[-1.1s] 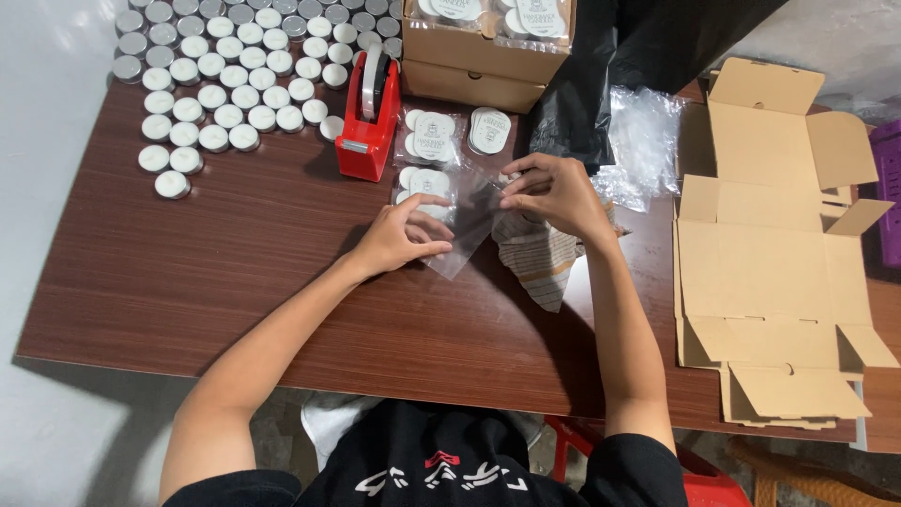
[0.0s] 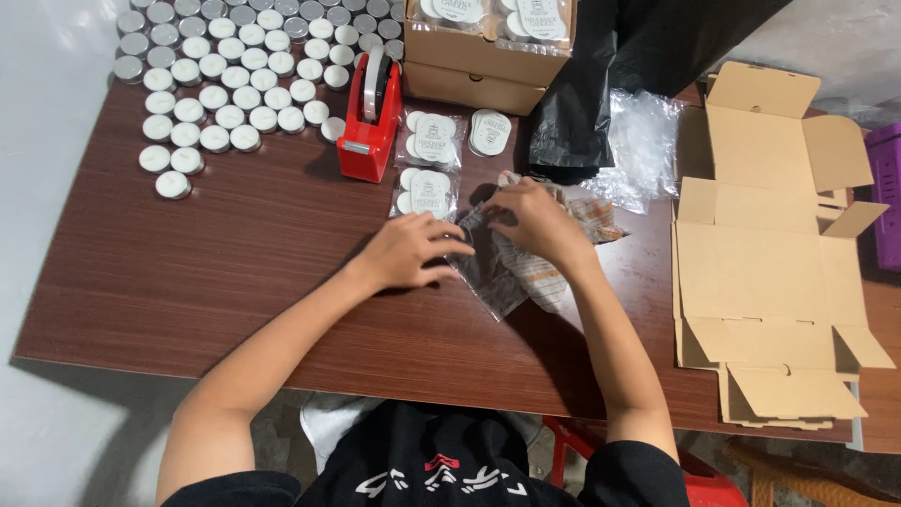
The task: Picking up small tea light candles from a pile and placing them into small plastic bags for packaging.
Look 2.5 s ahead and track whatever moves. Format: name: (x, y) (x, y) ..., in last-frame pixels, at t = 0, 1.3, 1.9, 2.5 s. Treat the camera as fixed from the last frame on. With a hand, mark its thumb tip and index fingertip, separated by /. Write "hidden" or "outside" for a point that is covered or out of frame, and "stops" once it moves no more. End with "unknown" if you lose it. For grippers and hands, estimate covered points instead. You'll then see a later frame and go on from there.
small clear plastic bag: (487, 265) (418, 288) stops
white tea light candle: (244, 137) (244, 140) (268, 158) (356, 191)
left hand: (462, 277)/(469, 253) (256, 151)/(244, 129) (277, 170)/(262, 139) (360, 194)/(364, 213)
right hand: (490, 231)/(485, 214) (510, 218)/(513, 210) (506, 217)/(512, 210) (501, 222)/(510, 198)

